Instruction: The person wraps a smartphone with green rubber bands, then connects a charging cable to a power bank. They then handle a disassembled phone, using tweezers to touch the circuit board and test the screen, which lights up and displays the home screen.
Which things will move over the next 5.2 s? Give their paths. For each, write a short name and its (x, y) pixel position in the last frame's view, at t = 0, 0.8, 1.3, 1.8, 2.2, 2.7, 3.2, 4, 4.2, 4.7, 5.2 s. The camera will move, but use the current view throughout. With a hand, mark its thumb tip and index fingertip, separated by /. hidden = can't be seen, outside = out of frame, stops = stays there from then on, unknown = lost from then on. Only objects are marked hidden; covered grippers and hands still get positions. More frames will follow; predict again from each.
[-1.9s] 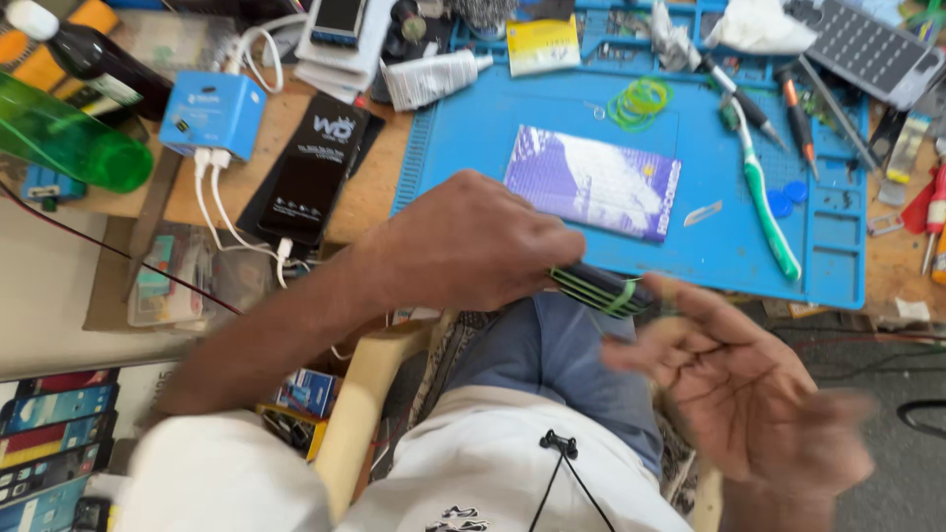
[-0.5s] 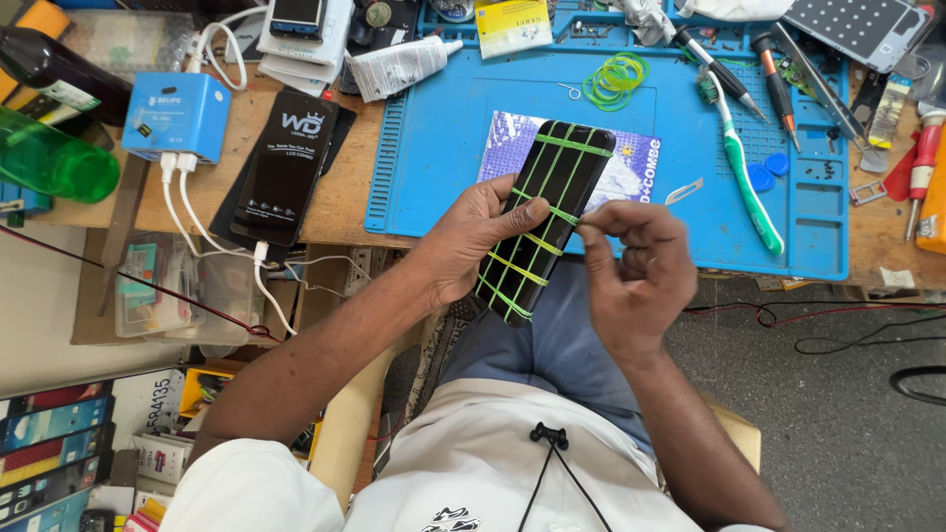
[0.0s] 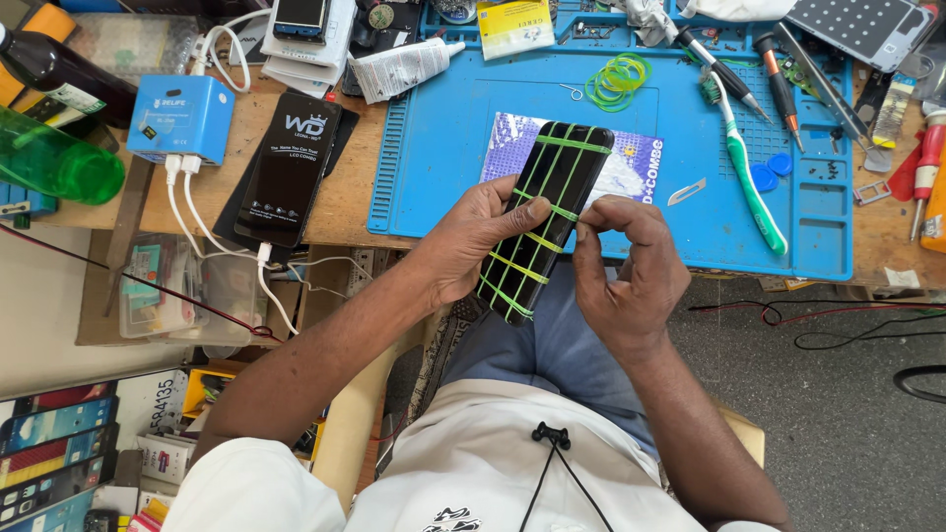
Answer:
smartphone wrapped in green rubber bands: (544, 222) (535, 198) (551, 194) (518, 157) (517, 151) (519, 149) (516, 138) (488, 159) stops
white multi-head charging cable: (183, 229) (183, 229) (183, 229) (183, 229) (183, 229) (183, 229) (183, 229) (183, 229) (183, 229) (277, 235) (78, 334)
left hand: (543, 203)/(559, 194) (514, 174)/(538, 171) (501, 173)/(534, 147) (511, 184)/(491, 122) (514, 185)/(491, 123) (518, 187)/(493, 122) (518, 185)/(494, 120) (190, 303)/(209, 316) (290, 297)/(287, 283) (339, 267)/(334, 257) (149, 347)/(164, 344)
right hand: (580, 225)/(605, 207) (592, 221)/(619, 181) (574, 226)/(595, 172) (559, 232)/(571, 189) (549, 226)/(563, 189) (547, 227)/(565, 192) (548, 224)/(568, 191) (572, 254)/(568, 243) (520, 303)/(519, 297) (519, 314)/(513, 304) (422, 363)/(401, 342)

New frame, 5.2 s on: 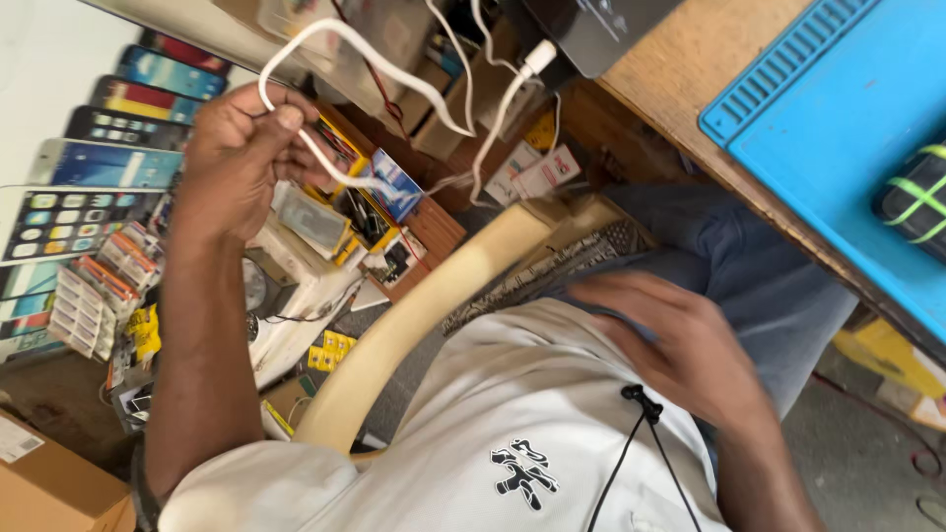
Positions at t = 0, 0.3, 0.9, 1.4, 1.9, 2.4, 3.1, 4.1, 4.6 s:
smartphone wrapped in green rubber bands: (916, 199) (916, 199) (916, 199) (916, 199) (916, 199) (916, 199) (916, 199) outside outside
white multi-head charging cable: (288, 66) (240, 246) (401, 410) (509, 434) (515, 392) (649, 486) outside (753, 479) (742, 460)
black phone with WD logo screen: (606, 27) (606, 27) (606, 27) (606, 27) outside outside stops
left hand: (294, 115)/(307, 121) (164, 87)/(170, 70) (4, 88)/(44, 95) (504, 144)/outside (582, 17)/outside (939, 369)/outside outside outside outside
right hand: (599, 327)/(587, 289) (334, 416)/(326, 402) (740, 470)/(714, 415) (899, 424)/(922, 423) (839, 413)/(860, 410) (923, 417)/outside (910, 394)/(935, 369) (938, 347)/outside outside

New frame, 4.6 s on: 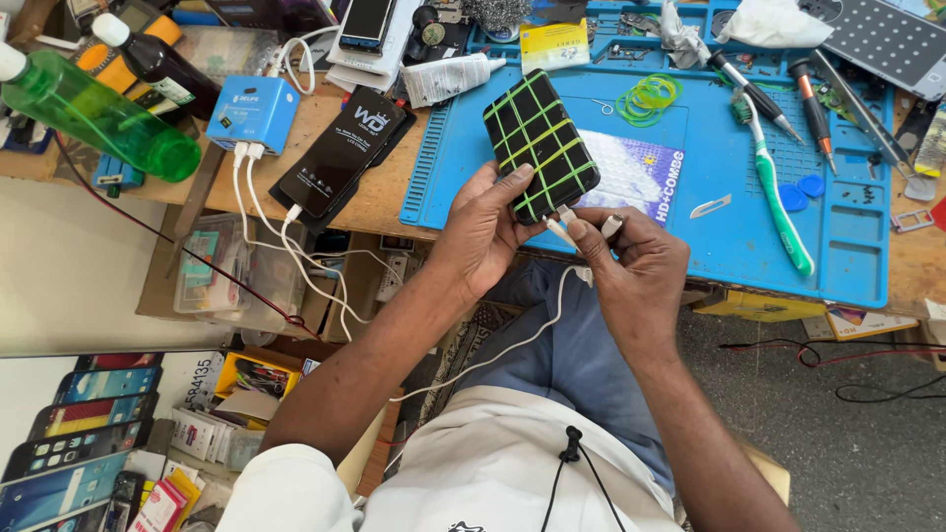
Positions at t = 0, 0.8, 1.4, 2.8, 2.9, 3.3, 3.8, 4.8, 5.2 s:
smartphone wrapped in green rubber bands: (541, 146) (528, 111) (503, 131) (492, 130) stops
white multi-head charging cable: (495, 356) (498, 353) (438, 378) (423, 365) stops
black phone with WD logo screen: (341, 152) (341, 152) (341, 152) (341, 152) (351, 126) (357, 135) (362, 156) stops
keypad phone with exposed blue circuit board: (367, 21) (367, 21) (367, 21) (367, 21) (367, 21) (367, 21) outside (654, 169) (657, 153)
left hand: (522, 165)/(533, 156) (525, 172)/(515, 125) (478, 139)/(495, 138) (385, 160)/(320, 86) (363, 175)/(295, 106) (367, 177)/(307, 125) (385, 48)/outside (611, 226)/(644, 143) (604, 244)/(631, 154)
right hand: (574, 225)/(574, 219) (570, 236)/(574, 218) (562, 346)/(564, 314) (708, 228)/(719, 209) (710, 230)/(722, 211) (696, 223)/(707, 212) (668, 199)/(683, 177) (747, 170)/(767, 138) (653, 105)/(659, 77)

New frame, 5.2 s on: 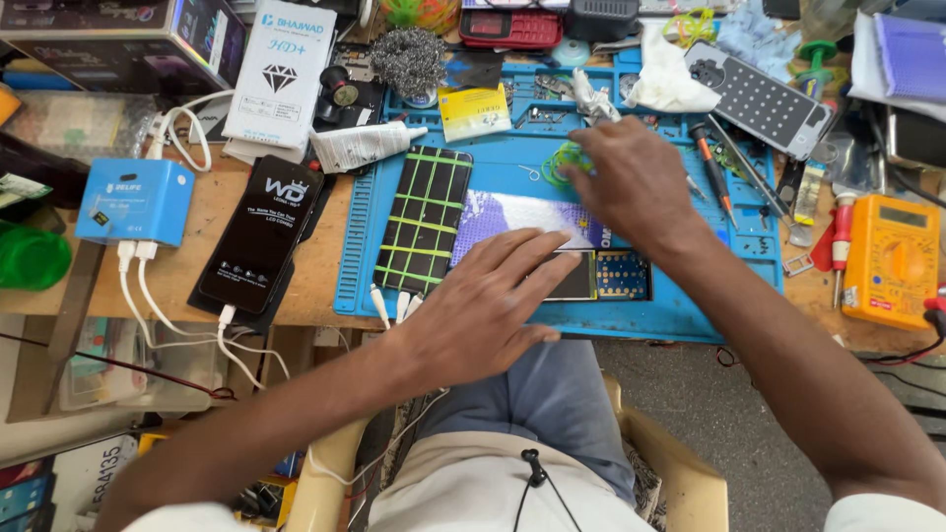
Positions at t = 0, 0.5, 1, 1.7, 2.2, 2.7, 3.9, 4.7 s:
smartphone wrapped in green rubber bands: (423, 220) (423, 220) (423, 220) (423, 220) (423, 220) (423, 220) (124, 114) (236, 111)
white multi-head charging cable: (377, 458) (377, 458) (377, 458) (377, 458) (377, 458) (377, 458) (319, 384) (243, 342)
keypad phone with exposed blue circuit board: (596, 275) (580, 273) (580, 273) (580, 273) (580, 273) (546, 254) (539, 247) (534, 223)
bunch of green rubber bands: (566, 164) (599, 134) (591, 171) (547, 122) hidden hidden hidden hidden
left hand: (547, 336)/(565, 253) (491, 219)/(496, 163) (529, 137)/(529, 103) (540, 77)/(573, 84) (440, 24)/outside (440, 173)/(400, 78) (197, 177)/(75, 72) (319, 134)/(273, 56)
right hand: (574, 169)/(577, 140) (593, 131)/(586, 93) (601, 158)/(584, 141) (544, 140)/(536, 64) (619, 228)/(619, 176) (593, 298)/(585, 228) (573, 260)/(601, 206) (568, 255)/(596, 200)

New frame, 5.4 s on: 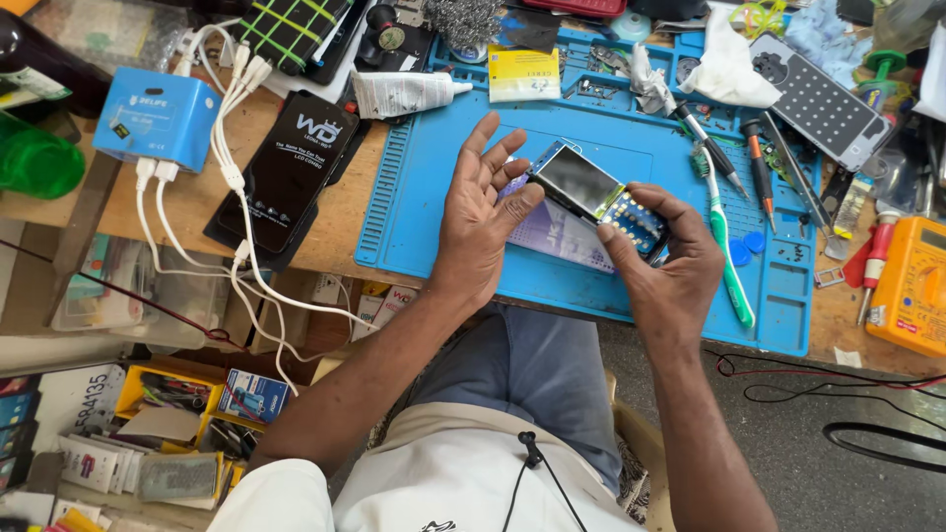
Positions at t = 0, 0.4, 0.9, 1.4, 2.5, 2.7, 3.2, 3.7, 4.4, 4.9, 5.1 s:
keypad phone with exposed blue circuit board: (599, 201) (584, 203) (610, 181) (594, 215) (607, 211) (628, 196) (649, 54) (688, 108) (643, 140) stops
black keypad phone front housing: hidden hidden (570, 215) (469, 161) (478, 161) stops
long metal tweezers: (798, 173) (798, 173) (798, 173) (798, 173) (798, 173) (798, 173) (798, 173) (877, 176) (776, 172) (744, 200) (740, 199)
left hand: (540, 196)/(497, 119) (547, 200)/(539, 136) (529, 184)/(539, 133) (463, 129)/(450, 75) (603, 203)/(613, 177) (626, 198)/(632, 170) (630, 2)/outside (654, 62)/(728, 90) (607, 90)/(674, 118) (603, 94)/(669, 125) (604, 94)/(667, 127)
right hand: (603, 229)/(634, 195) (583, 233)/(610, 183) (620, 180)/(618, 147) (574, 233)/(604, 181) (625, 217)/(633, 195) (660, 203)/(664, 185) (858, 214)/(849, 197) (871, 218)/(870, 212) (721, 196)/(760, 190) (692, 211)/(709, 204) (691, 211)/(708, 206)

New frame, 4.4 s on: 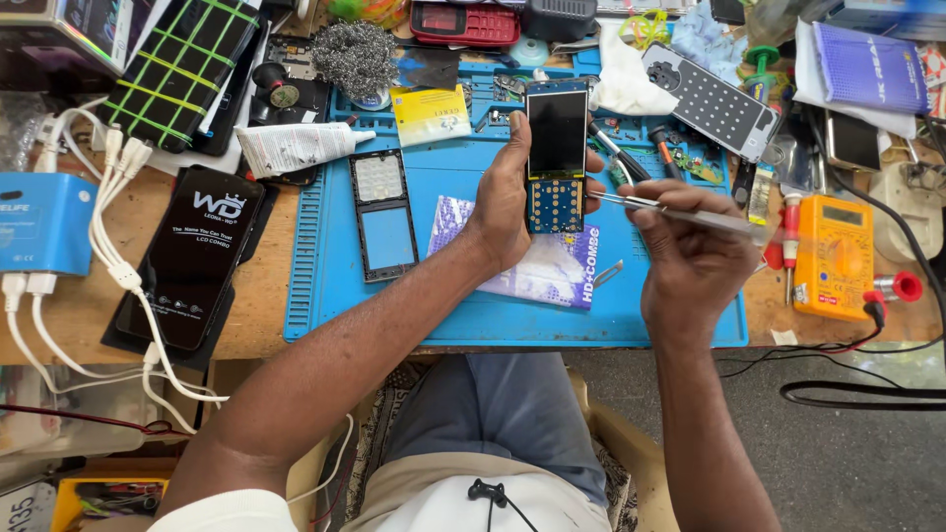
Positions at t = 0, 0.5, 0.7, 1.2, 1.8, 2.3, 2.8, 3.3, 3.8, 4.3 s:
long metal tweezers: (680, 213) (667, 246) (664, 246) (666, 233) (668, 232) (670, 231) (698, 231) (632, 267) (619, 268) (615, 265)
left hand: (511, 114)/(583, 134) (508, 119)/(579, 142) (509, 119)/(578, 143) (513, 122)/(579, 141) (517, 122)/(580, 141) (518, 123)/(580, 139) (519, 115)/(588, 130) (517, 109)/(597, 105) stops
right hand: (639, 209)/(673, 201) (615, 225)/(629, 217) (614, 225)/(629, 219) (621, 222)/(632, 215) (626, 222)/(636, 214) (627, 220)/(636, 213) (649, 218)/(662, 206) (585, 236)/(601, 225) (573, 234)/(582, 219) (570, 234)/(580, 220)

